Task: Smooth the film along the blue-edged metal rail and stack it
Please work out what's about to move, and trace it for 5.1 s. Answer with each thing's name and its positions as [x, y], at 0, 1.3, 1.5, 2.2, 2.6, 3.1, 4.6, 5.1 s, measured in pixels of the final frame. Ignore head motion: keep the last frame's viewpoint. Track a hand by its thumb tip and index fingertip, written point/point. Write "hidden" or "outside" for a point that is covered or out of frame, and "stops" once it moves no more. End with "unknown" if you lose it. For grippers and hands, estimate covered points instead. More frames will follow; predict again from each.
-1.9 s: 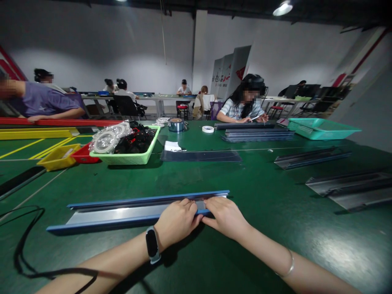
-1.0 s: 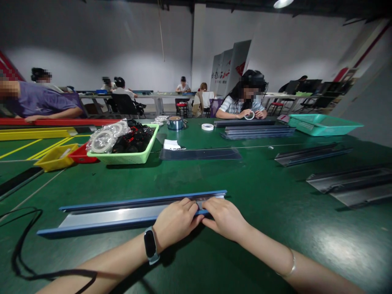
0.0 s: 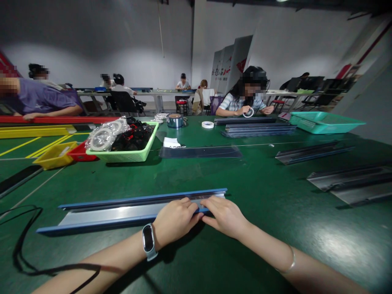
left hand: [201, 215]/[197, 213] [199, 215]/[200, 209] [199, 215]/[199, 209] [199, 215]/[199, 211] [199, 214]/[199, 210] [200, 215]/[200, 208] stops

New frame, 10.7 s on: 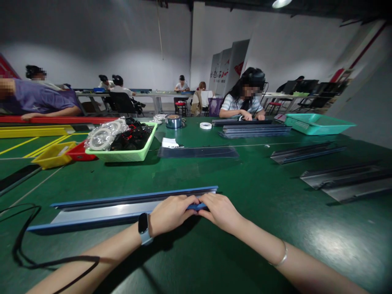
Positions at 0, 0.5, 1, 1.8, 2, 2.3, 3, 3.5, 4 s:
blue-edged metal rail: [130, 209] [129, 211] [130, 213] [138, 212] [146, 208] [155, 205] [152, 208] [158, 205] [159, 206]
left hand: [197, 213]/[199, 206] [196, 213]/[198, 206] [198, 216]/[198, 209] [192, 217]/[201, 206] [201, 213]/[208, 204] [209, 212]/[214, 205] [204, 217]/[209, 209] [207, 212]/[210, 205] [206, 214]/[207, 205]
right hand: [198, 213]/[198, 205] [198, 214]/[199, 206] [198, 216]/[199, 208] [208, 213]/[200, 205] [216, 208]/[207, 202] [221, 210]/[213, 202] [210, 213]/[206, 207] [212, 210]/[204, 202] [213, 211]/[208, 205]

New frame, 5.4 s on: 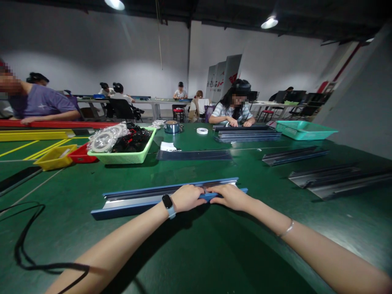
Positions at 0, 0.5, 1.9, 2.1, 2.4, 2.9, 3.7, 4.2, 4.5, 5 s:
blue-edged metal rail: [173, 198] [176, 198] [187, 194] [187, 195] [187, 194] [189, 194] [195, 195] [197, 195] [199, 194] [207, 192]
left hand: [208, 202]/[206, 197] [202, 203]/[199, 200] [201, 202]/[197, 198] [202, 202]/[197, 198] [202, 200]/[198, 197] [202, 201]/[197, 195] [201, 202]/[197, 198] [205, 202]/[200, 196] [202, 204]/[198, 198] [200, 203]/[195, 197]
right hand: [212, 202]/[205, 192] [209, 203]/[205, 197] [214, 201]/[210, 197] [214, 201]/[212, 199] [206, 202]/[201, 194] [207, 201]/[204, 196] [211, 203]/[206, 194] [205, 202]/[197, 193] [205, 203]/[201, 196] [214, 201]/[209, 194]

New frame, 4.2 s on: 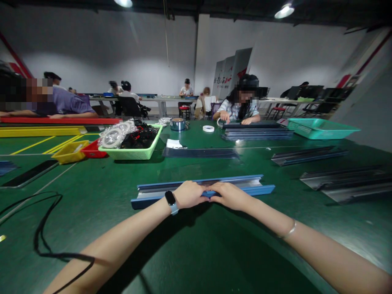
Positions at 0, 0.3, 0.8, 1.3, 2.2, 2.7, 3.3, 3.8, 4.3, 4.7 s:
blue-edged metal rail: [203, 192] [204, 192] [213, 189] [214, 190] [219, 189] [223, 189] [225, 188] [228, 188] stops
right hand: [210, 200]/[203, 191] [211, 200]/[206, 193] [220, 199]/[215, 192] [218, 201]/[213, 191] [217, 199]/[212, 192] [218, 200]/[213, 190] [216, 199]/[211, 192] [221, 199]/[215, 192] [214, 199]/[208, 191] [215, 198]/[210, 193]

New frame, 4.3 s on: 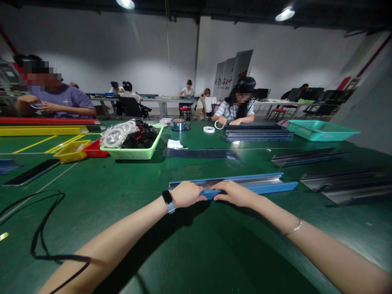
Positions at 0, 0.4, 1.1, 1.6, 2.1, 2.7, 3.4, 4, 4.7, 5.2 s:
blue-edged metal rail: [228, 187] [229, 187] [231, 187] [231, 186] [235, 186] [236, 186] [238, 184] [241, 182] [243, 183] [246, 179]
left hand: [206, 199]/[201, 195] [204, 202]/[200, 195] [206, 199]/[200, 195] [206, 200]/[201, 195] [201, 201]/[197, 195] [204, 199]/[198, 196] [195, 202]/[196, 196] [199, 199]/[199, 195] [192, 204]/[197, 201] [201, 200]/[204, 198]

